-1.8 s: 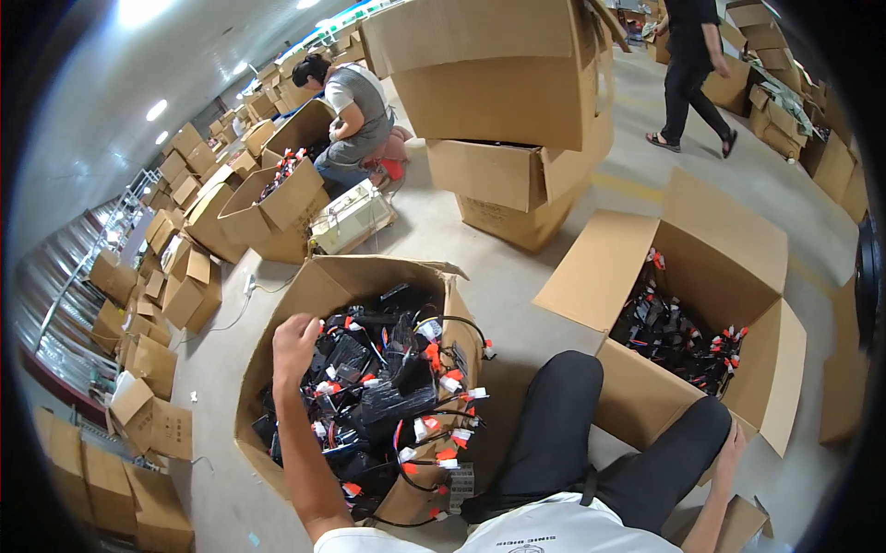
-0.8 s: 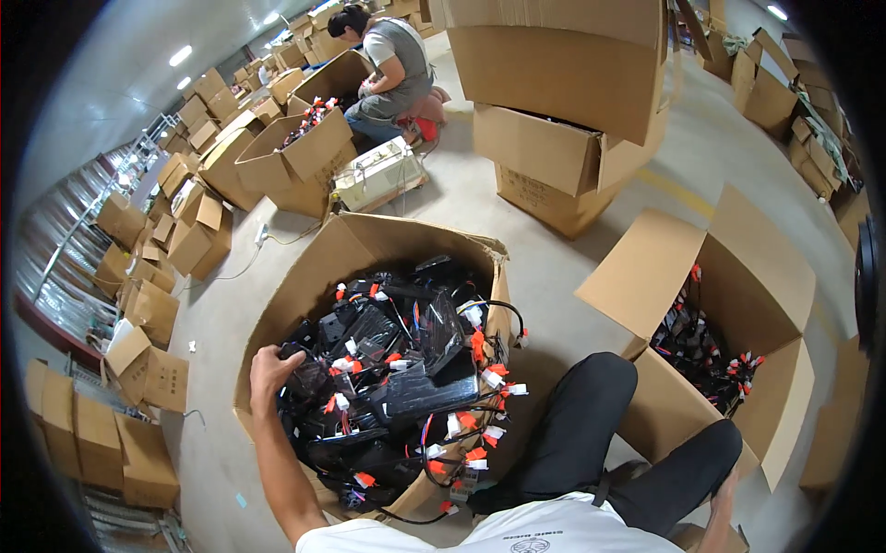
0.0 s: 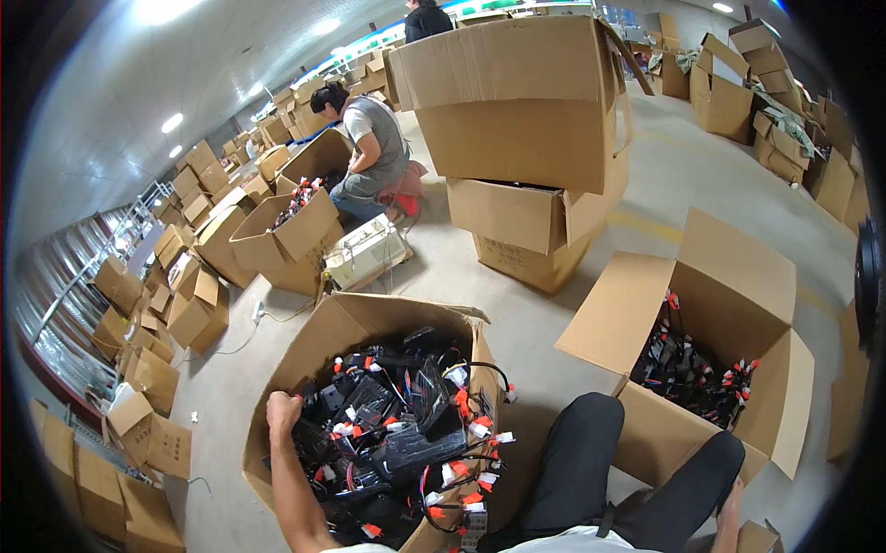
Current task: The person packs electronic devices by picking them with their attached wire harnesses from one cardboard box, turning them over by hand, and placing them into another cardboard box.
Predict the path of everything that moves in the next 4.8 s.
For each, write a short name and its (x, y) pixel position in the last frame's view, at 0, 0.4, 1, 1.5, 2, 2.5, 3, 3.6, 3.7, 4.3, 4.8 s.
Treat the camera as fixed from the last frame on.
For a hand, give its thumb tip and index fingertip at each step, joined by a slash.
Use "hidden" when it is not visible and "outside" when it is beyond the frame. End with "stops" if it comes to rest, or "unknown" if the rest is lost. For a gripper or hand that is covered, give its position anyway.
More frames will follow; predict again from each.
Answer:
black electronic device with wire harness: (299, 406) (290, 425) (290, 401) (231, 380) (268, 382) (339, 416) (366, 405) (394, 418) (398, 419) (226, 352) (110, 291)
black electronic device with wire harness: hidden hidden hidden (276, 351) (315, 417) (439, 446) (407, 458) (466, 438) (470, 450) (692, 301) (754, 297)
left hand: (294, 402)/(291, 403) (288, 413)/(283, 420) (293, 408)/(282, 408) (210, 354)/(200, 349) (250, 354)/(234, 346) (312, 391)/(293, 383) (319, 388)/(320, 383) (354, 427)/(372, 402) (366, 421)/(378, 408) (181, 381)/(190, 372) (82, 359)/(90, 331)
right hand: (737, 471)/(729, 469) (737, 463)/(729, 461) (736, 462)/(730, 464) (740, 462)/(734, 466) (738, 411)/(738, 422) (479, 428)/(471, 405) (446, 432)/(419, 431) (477, 409)/(463, 406) (478, 415)/(464, 411) (736, 274)/(706, 264) (786, 281)/(765, 262)

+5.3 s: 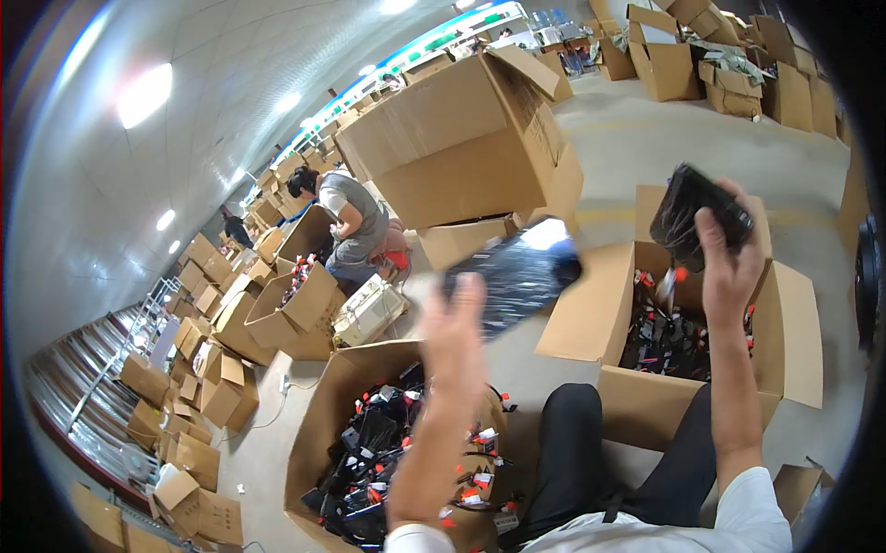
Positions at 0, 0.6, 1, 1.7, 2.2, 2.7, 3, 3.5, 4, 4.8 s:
black electronic device with wire harness: (512, 278) (626, 377) (618, 383) (642, 390) (651, 387) (619, 357) (626, 364) (630, 363) (631, 364) (613, 350)
black electronic device with wire harness: (699, 218) (648, 360) (636, 367) (640, 381) (650, 379) (618, 349) (625, 357) (629, 356) (631, 358) (613, 341)
left hand: (456, 279)/(455, 271) (592, 365)/(613, 360) (611, 368)/(618, 369) (607, 375)/(624, 375) (618, 374)/(621, 371) (587, 346)/(590, 339) (596, 349)/(599, 344) (601, 349)/(604, 342) (602, 350)/(605, 343) (570, 321)/(590, 301)
right hand: (696, 218)/(704, 191) (633, 385)/(620, 365) (608, 422)/(615, 373) (661, 358)/(670, 334) (686, 361)/(687, 341) (727, 385)/(721, 384) (749, 414)/(736, 417) (754, 402)/(739, 406) (752, 414)/(745, 421) (741, 366)/(737, 364)

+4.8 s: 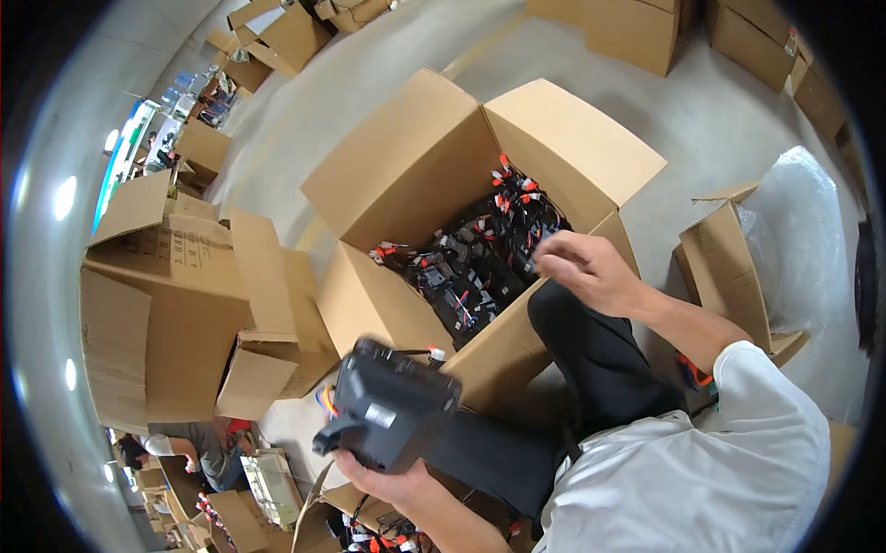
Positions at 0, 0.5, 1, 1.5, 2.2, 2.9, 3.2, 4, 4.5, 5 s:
black electronic device with wire harness: (399, 412) (450, 300) (431, 253) (414, 285) (470, 282) (536, 311) (545, 304) hidden hidden hidden
black electronic device with wire harness: (389, 405) (444, 296) (427, 250) (408, 281) (466, 280) (535, 308) (543, 301) hidden hidden hidden
left hand: (333, 449)/(331, 399) (381, 322)/(405, 305) (378, 278)/(400, 269) (364, 290)/(387, 279) (361, 264)/(403, 248) (383, 281)/(402, 280) (380, 285)/(397, 282) (415, 362)/(401, 356) outside outside
right hand: (546, 264)/(541, 260) (448, 264)/(451, 240) (423, 233)/(430, 194) (435, 277)/(389, 242) (467, 266)/(469, 246) (539, 300)/(544, 292) (551, 291)/(552, 288) (544, 269)/(540, 257) (548, 231)/(555, 226) (413, 371)/(406, 365)

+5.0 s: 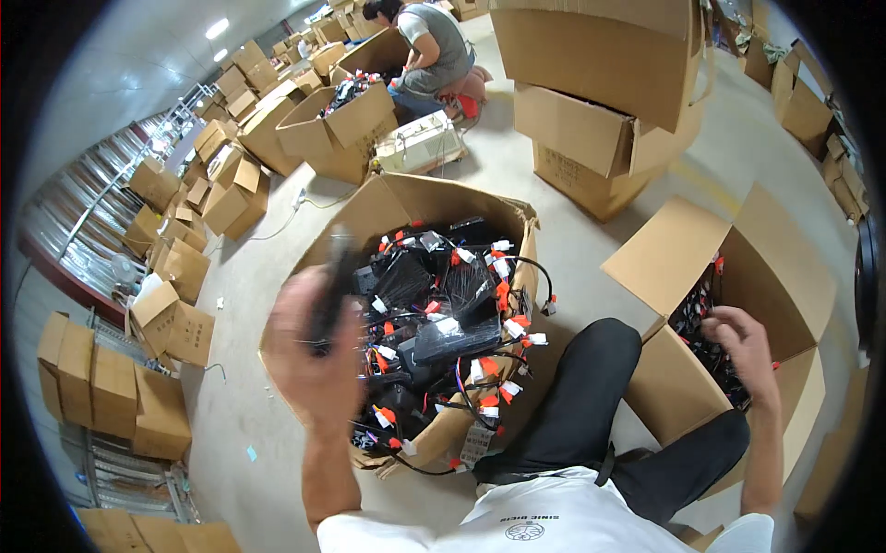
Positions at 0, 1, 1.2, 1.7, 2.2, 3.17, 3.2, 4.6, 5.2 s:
black electronic device with wire harness: (332, 290) (669, 334) (674, 338) (691, 347) (723, 342) (711, 334) (710, 335) (728, 310) (708, 411)
black electronic device with wire harness: hidden (304, 343) (303, 352) (275, 310) (289, 220) (604, 332) (605, 333) (657, 314) (663, 385)
left hand: (344, 315)/(315, 291) (309, 355)/(302, 353) (311, 367)/(303, 357) (282, 315)/(270, 304) (311, 245)/(273, 211) (606, 343)/(600, 315) (607, 344)/(602, 316) (662, 348)/(651, 289) (641, 429)/(646, 398)
right hand: (721, 331)/(713, 320) (683, 375)/(673, 327) (685, 378)/(676, 333) (702, 384)/(693, 344) (730, 380)/(720, 339) (730, 361)/(711, 337) (732, 358)/(711, 336) (711, 332)/(716, 313) (662, 415)/(679, 360)

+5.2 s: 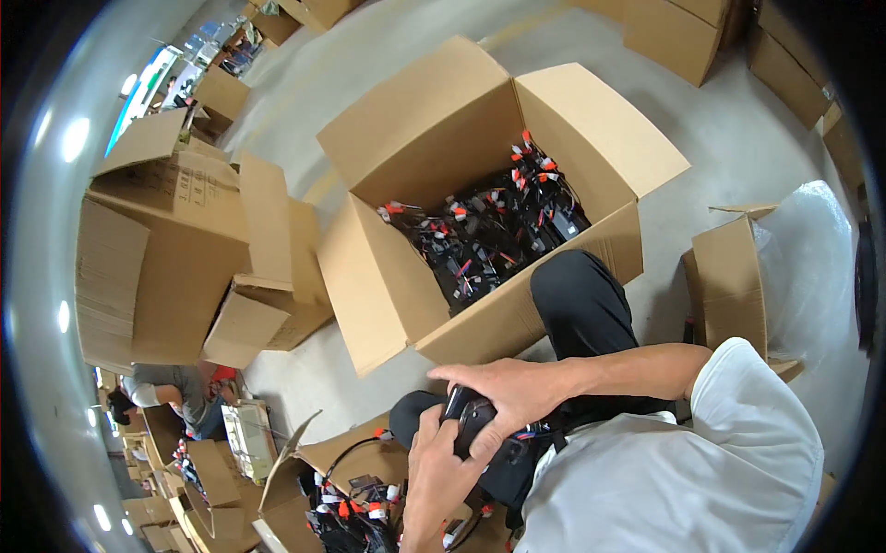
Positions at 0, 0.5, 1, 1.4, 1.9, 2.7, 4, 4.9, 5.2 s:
black electronic device with wire harness: (475, 422) (511, 383) (502, 367) (419, 251) (488, 171) (582, 244) (570, 247) (570, 247) hidden
black electronic device with wire harness: (455, 412) (496, 373) (492, 361) (449, 259) (492, 176) (583, 248) (571, 251) (571, 251) hidden
left hand: (495, 443)/(466, 427) (471, 422)/(456, 389) (490, 411)/(453, 392) (425, 297)/(367, 248) (410, 265)/(367, 236) (425, 293)/(393, 259) (432, 302)/(402, 272) (441, 309)/(413, 279) (446, 306)/(418, 275)
right hand: (475, 444)/(440, 376) (509, 361)/(502, 346) (503, 339)/(505, 335) (402, 139)/(395, 176) (516, 155)/(515, 149) (593, 248)/(600, 239) (594, 242)/(590, 231) (512, 213)/(522, 201) (407, 226)/(411, 217)

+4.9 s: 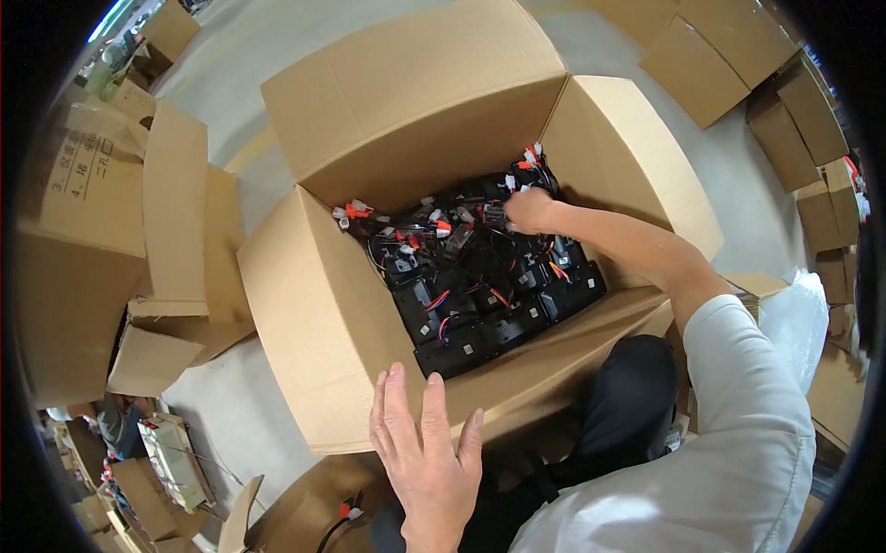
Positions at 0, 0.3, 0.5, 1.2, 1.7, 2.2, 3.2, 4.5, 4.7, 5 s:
left hand: (468, 418)/(432, 381) (475, 415)/(441, 377) (467, 415)/(428, 381) (476, 429)/(447, 392) (514, 389)/(485, 357) outside outside outside outside unknown
right hand: (506, 234)/(517, 219) (370, 233)/(374, 219) (394, 284)/(377, 270) (428, 281)/(412, 257) (522, 261)/(510, 237) (556, 306)/(550, 295) (573, 287)/(571, 288) (585, 286)/(592, 299) (582, 312)/(585, 305) outside

